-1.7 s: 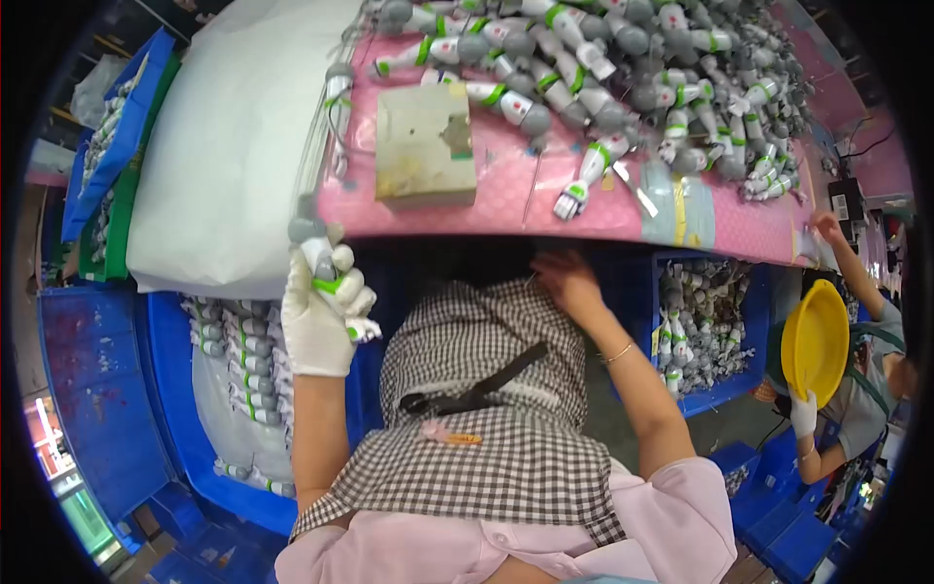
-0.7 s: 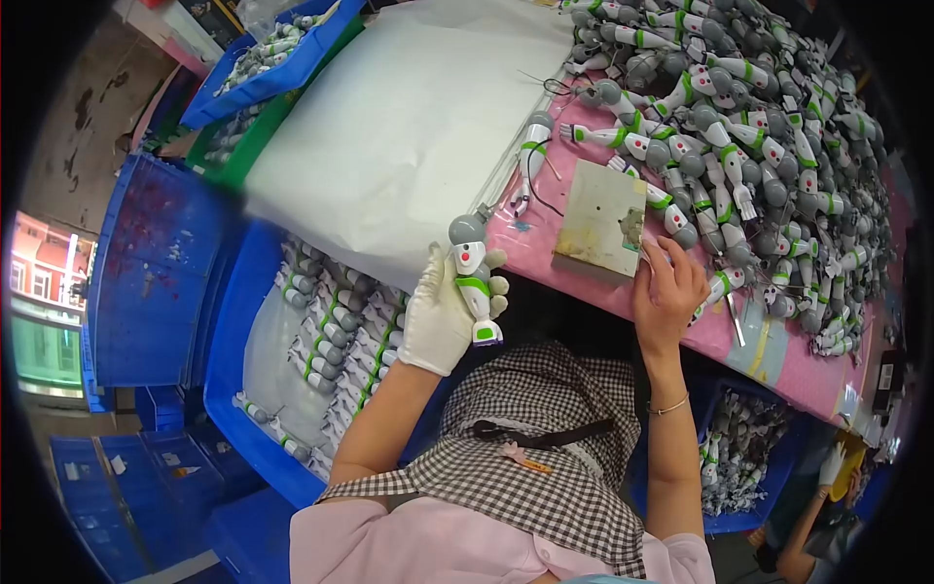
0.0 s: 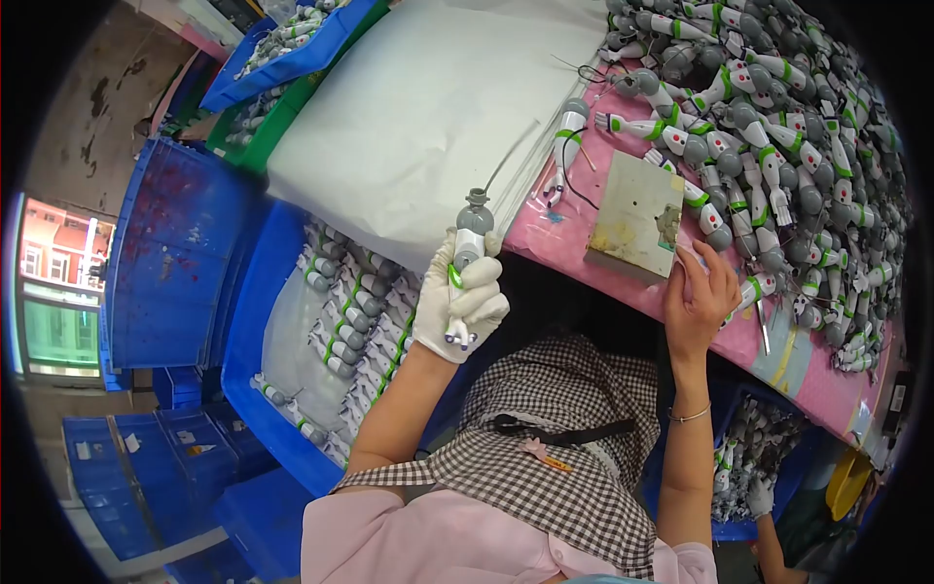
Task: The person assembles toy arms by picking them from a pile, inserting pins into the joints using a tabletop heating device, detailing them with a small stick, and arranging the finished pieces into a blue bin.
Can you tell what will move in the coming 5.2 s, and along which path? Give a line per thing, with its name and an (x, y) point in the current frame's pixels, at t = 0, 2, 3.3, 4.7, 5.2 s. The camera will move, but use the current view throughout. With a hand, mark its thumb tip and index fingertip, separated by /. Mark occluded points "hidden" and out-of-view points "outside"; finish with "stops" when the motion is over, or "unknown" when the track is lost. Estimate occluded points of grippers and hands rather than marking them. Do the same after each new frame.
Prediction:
white and green toy arm: (464, 266) (483, 257) (477, 258) (406, 292) (415, 290)
left hand: (449, 235)/(496, 234) (505, 253)/(470, 220) (436, 243)/(479, 225) (387, 272)/(415, 261) (369, 270)/(421, 253)

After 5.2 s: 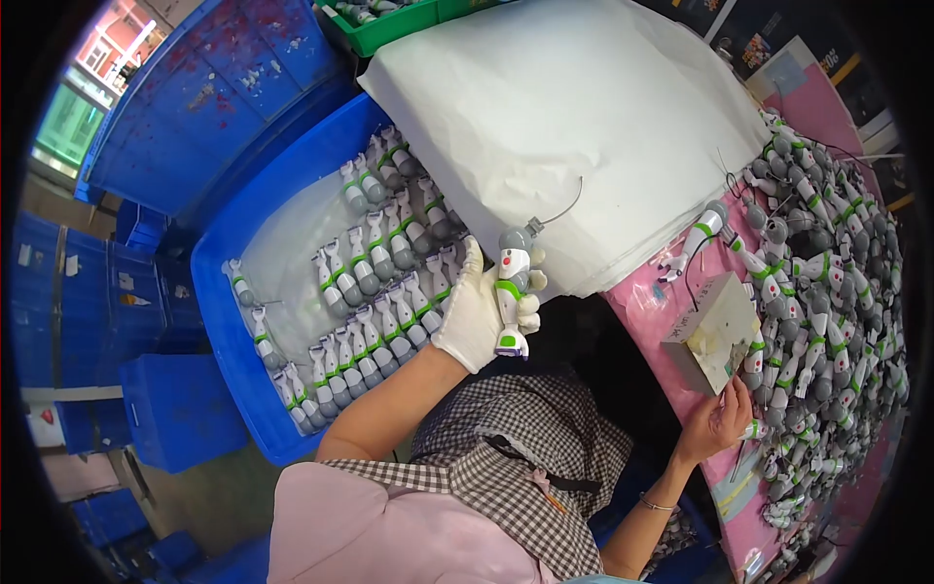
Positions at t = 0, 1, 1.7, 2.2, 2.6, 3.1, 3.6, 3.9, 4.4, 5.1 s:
white and green toy arm: (698, 237) (698, 237) (698, 237) (678, 197) (644, 327) (651, 417) (691, 391) stops
small wooden stick: hidden hidden hidden hidden hidden (751, 383) (740, 370) (737, 367) (732, 366) (733, 390)
left hand: (470, 238)/(538, 256) (303, 214)/(294, 217) (453, 161)/(465, 144) (699, 168)/(692, 175) (683, 290)/(681, 292) (693, 420)/(675, 416) (723, 394)/(713, 380) (729, 393)/(716, 379) (726, 384)/(715, 384) (731, 378)/(722, 379)
right hand: (723, 392)/(732, 379) (722, 389)/(731, 375) (714, 392)/(728, 378) (725, 399)/(737, 390) (744, 418)/(755, 407) (761, 397)/(753, 380) (744, 380)/(745, 373) (742, 380)/(742, 374) (740, 379)/(734, 379) (771, 390)/(767, 383)

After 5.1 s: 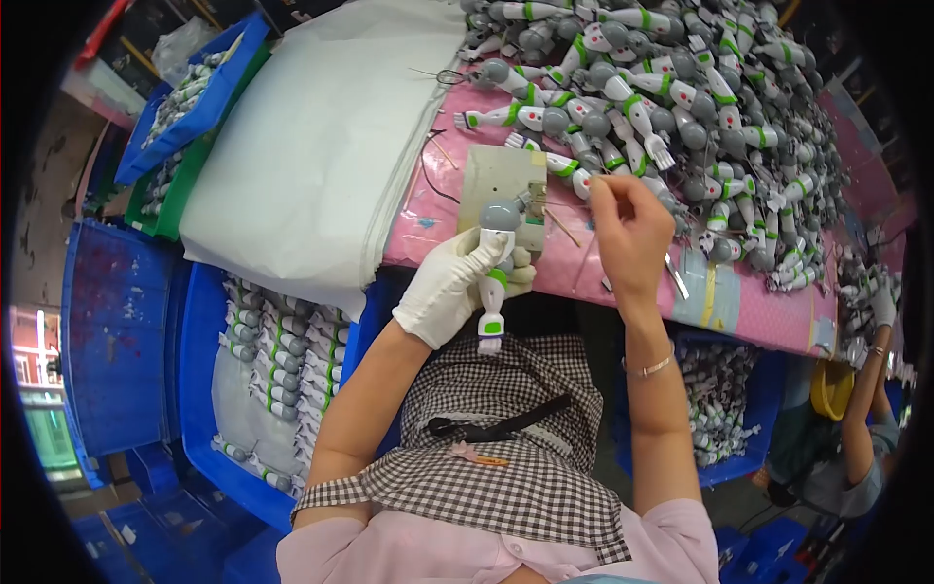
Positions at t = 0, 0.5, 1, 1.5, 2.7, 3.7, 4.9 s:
white and green toy arm: (495, 273) (459, 268) (358, 307) (358, 348) hidden hidden hidden
white and green toy arm: (515, 115) (515, 115) (515, 115) (515, 115) (515, 115) (465, 174) (445, 252)
left hand: (498, 234)/(513, 238) (420, 243)/(458, 224) (287, 298)/(357, 274) (323, 363)/(352, 337) (269, 416)/(274, 418) (448, 182)/(438, 123) (394, 205)/(461, 199)
right hand: (587, 197)/(584, 193) (500, 335)/(478, 293) (418, 325)/(422, 317) (397, 323)/(388, 289) (450, 301)/(436, 290) (514, 170)/(509, 135) (493, 317)/(496, 270)

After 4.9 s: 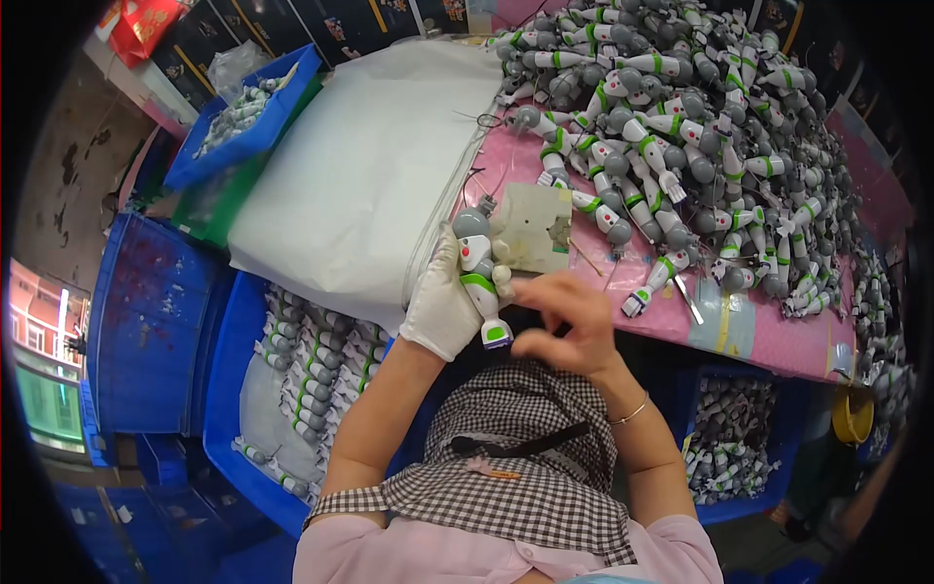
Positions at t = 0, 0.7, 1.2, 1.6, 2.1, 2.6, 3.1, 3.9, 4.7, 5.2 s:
white and green toy arm: (480, 280) (524, 348) (517, 307) (521, 298) (388, 321) hidden hidden hidden hidden hidden
white and green toy arm: (597, 210) (597, 210) (597, 210) (597, 210) (595, 207) (607, 185) (646, 157) (437, 235) (440, 248) (457, 257)
small wooden stick: (587, 258) (587, 258) (574, 241) (568, 240) hidden hidden hidden (613, 253) stops
left hand: (441, 227)/(496, 225) (515, 287)/(563, 315) (552, 297)/(545, 287) (541, 270)/(547, 269) (388, 297)/(395, 278) (273, 459)/(275, 461) (293, 442)/(290, 430) (408, 213)/(432, 194) (405, 217)/(444, 200) (421, 218)/(469, 208)
right hand: (519, 325)/(524, 284) (622, 239)/(603, 232) (582, 244)/(583, 239) (581, 241)/(585, 244) (609, 212)/(614, 193) (608, 200)/(614, 175) (654, 173)/(658, 159) (879, 329)/(824, 159) (890, 300)/(859, 145) (890, 314)/(872, 164)

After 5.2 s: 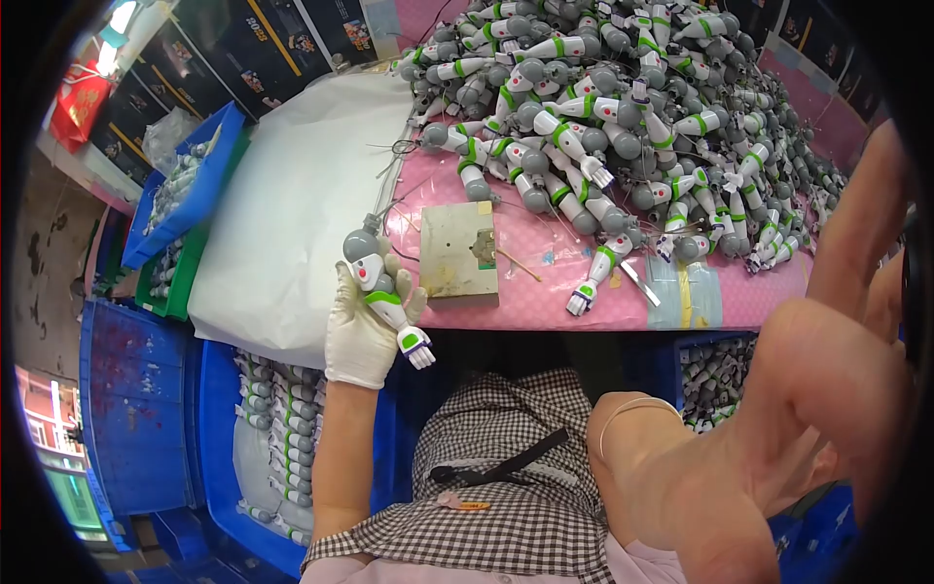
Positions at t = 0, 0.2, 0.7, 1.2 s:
white and green toy arm: (384, 296) (389, 300) (432, 331) (472, 345)
left hand: (336, 269)/(380, 247) (340, 270)/(388, 249) (393, 296)/(443, 290) (485, 333)/(489, 331)
right hand: (871, 283)/(807, 81) (848, 305)/(797, 120) (519, 222)/(500, 210) (517, 248)/(511, 252)

